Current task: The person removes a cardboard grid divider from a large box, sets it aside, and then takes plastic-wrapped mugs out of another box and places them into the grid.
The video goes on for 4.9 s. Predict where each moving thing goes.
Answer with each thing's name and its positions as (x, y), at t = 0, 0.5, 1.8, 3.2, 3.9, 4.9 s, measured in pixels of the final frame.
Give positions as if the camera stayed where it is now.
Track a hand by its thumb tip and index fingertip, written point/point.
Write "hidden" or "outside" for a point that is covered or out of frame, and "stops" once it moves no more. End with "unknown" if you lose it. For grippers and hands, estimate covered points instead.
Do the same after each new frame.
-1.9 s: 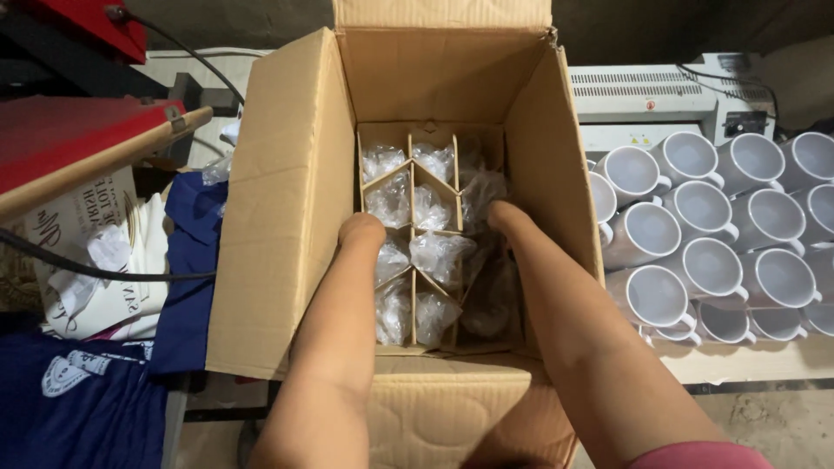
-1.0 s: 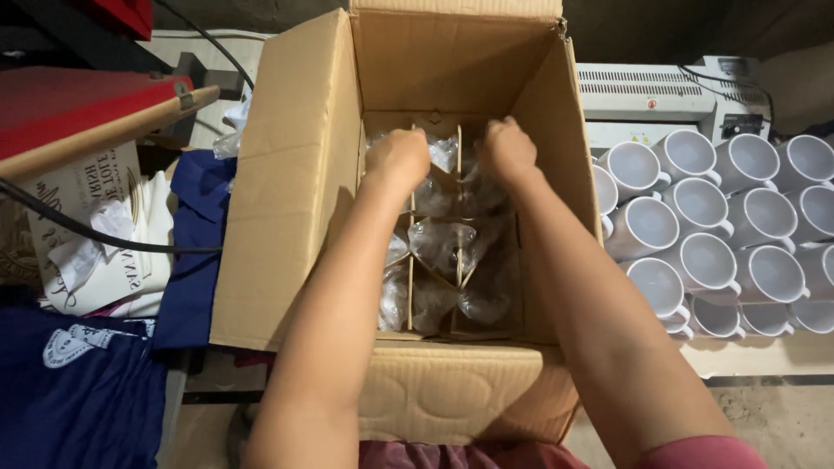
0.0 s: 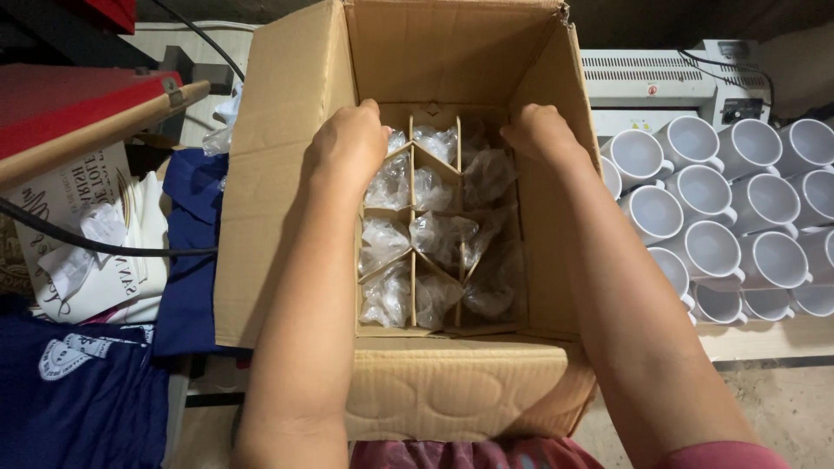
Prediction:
left hand: (384, 128)/(370, 124) (380, 123)/(372, 118) (382, 140)/(383, 142) (369, 202)/(368, 202) (361, 202)/(359, 199) (357, 184)/(355, 183)
right hand: (502, 134)/(522, 134) (469, 196)/(476, 189) (502, 222)/(500, 219) (493, 203)/(491, 201) (495, 193)/(494, 190) (497, 188)/(495, 184)

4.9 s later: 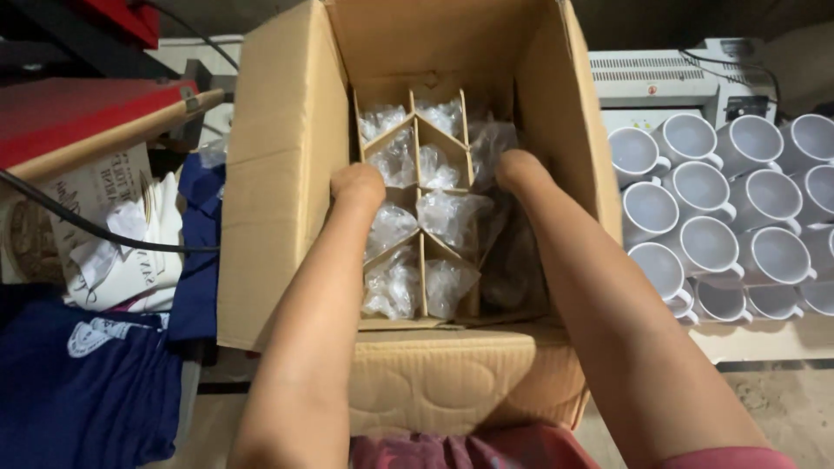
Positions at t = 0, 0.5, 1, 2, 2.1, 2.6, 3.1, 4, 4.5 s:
cardboard grid divider tray: (443, 205) (436, 197) (430, 193) (427, 207) (432, 205) (441, 205) (446, 187) (493, 154) (688, 192)
left hand: (363, 184)/(362, 184) (357, 180)/(354, 177) (336, 181)/(336, 174) (317, 208)/(311, 202) (319, 199)/(311, 187) (319, 184)/(320, 178) (317, 161)/(304, 149) (325, 152)/(325, 68) (495, 196)/(508, 88)
right hand: (500, 186)/(498, 183) (498, 157)/(499, 154) (509, 169)/(508, 161) (514, 186)/(519, 181) (530, 187)/(531, 177) (547, 183)/(547, 176) (564, 160)/(559, 136) (669, 96)/(667, 114) outside

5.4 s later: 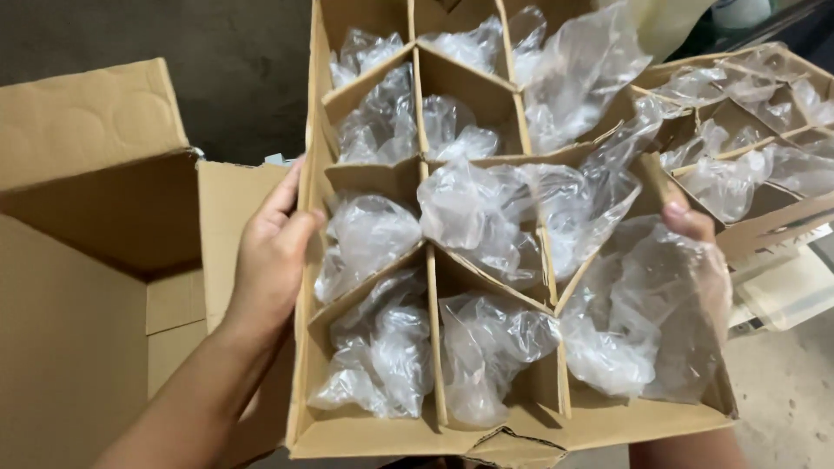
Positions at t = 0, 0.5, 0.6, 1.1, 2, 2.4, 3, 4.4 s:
cardboard grid divider tray: (495, 208) (687, 165) (739, 152) (710, 158) (758, 149) (751, 152) (742, 148) (668, 142)
clear plastic bag: (489, 354) (489, 354) (489, 354) (489, 354) (489, 354) (489, 354) (634, 105) (407, 192)
left hand: (316, 215)/(314, 158) (493, 96)/(509, 56) (555, 99)/(575, 61) (545, 84)/(559, 77) (588, 127)/(551, 97) (615, 147)/(566, 107) (631, 150)/(580, 102) (415, 207)/(393, 191)
right hand: (668, 208)/(638, 171) (827, 212)/(810, 175) outside (799, 235)/outside (726, 222)/(759, 219) (779, 158)/(816, 127) (668, 106)/(662, 102) (443, 186)/(445, 178)

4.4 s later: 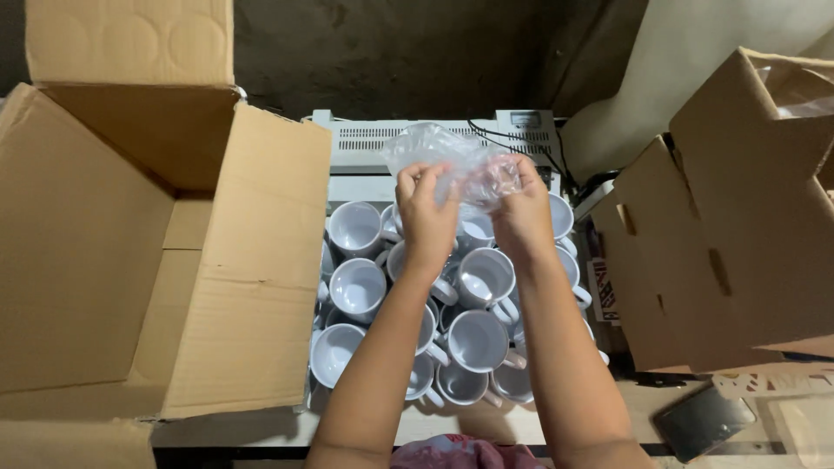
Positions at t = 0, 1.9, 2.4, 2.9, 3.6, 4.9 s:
clear plastic bag: (453, 167) (501, 205) (491, 198) (503, 190) (517, 195) (510, 191)
clear plastic bag: (798, 91) (776, 86) (759, 84) (637, 132) (501, 185) hidden
left hand: (457, 186)/(437, 162) (468, 201)/(457, 157) (463, 196)/(450, 153) (466, 188)/(451, 144) (461, 207)/(476, 165) (472, 197)/(476, 158)
right hand: (493, 170)/(498, 161) (754, 55)/(744, 56) (750, 74)/(747, 74) outside/(795, 49) (503, 212)/(500, 218) outside

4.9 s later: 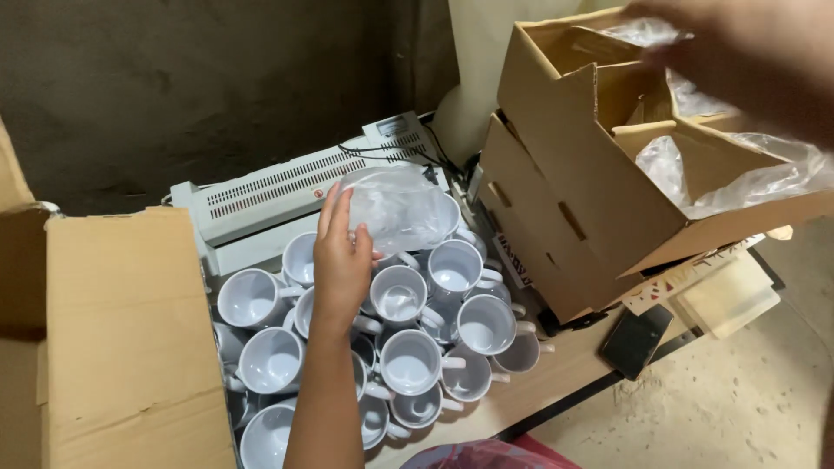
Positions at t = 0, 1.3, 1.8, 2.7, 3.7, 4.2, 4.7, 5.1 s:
clear plastic bag: (395, 211) (413, 211) (349, 235) (382, 228) (512, 190) (507, 181) (401, 204) (318, 249)
clear plastic bag: (704, 91) (533, 86) (348, 232) hidden hidden hidden hidden hidden
clear plastic bag: (641, 33) (641, 33) (641, 33) (641, 33) (622, 62) (639, 29) (487, 115) (331, 303)
left hand: (362, 227)/(353, 188) (369, 223)/(354, 172) (374, 246)/(377, 229) (411, 247)/(414, 183) (474, 203)/(470, 134) (470, 194)/(464, 124) (377, 209)/(349, 137) (332, 251)/(316, 188)
right hand: (773, 66)/(732, 33) (537, 179)/(528, 155) (362, 249)/(370, 227) (405, 243)/(403, 241) (623, 80)/(616, 45) (683, 4)/outside (539, 101)/(507, 73) (337, 301)/(313, 240)

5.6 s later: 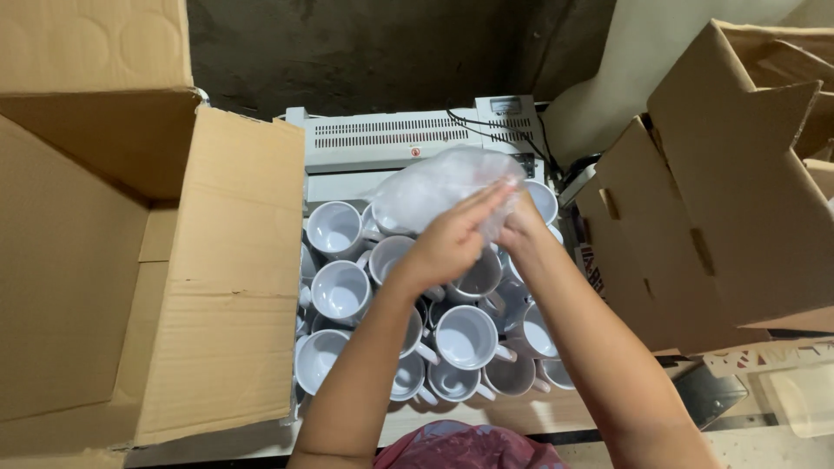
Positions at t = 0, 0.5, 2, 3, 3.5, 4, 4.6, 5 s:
clear plastic bag: (440, 193) (489, 188) (528, 200) (593, 213) (591, 204) (554, 198) (462, 219) (466, 206)
clear plastic bag: outside outside outside outside outside (679, 247) (512, 214) hidden
left hand: (471, 235)/(510, 181) (455, 219)/(483, 159) (488, 198)/(502, 152) (540, 209)/(560, 157) (535, 203)/(554, 147) (507, 203)/(519, 144) (496, 221)/(505, 192) (518, 246)/(557, 201)
right hand: (488, 181)/(478, 179) (459, 208)/(461, 175) (615, 193)/(586, 147) (816, 244)/(760, 177) (753, 265)/(731, 248) unknown

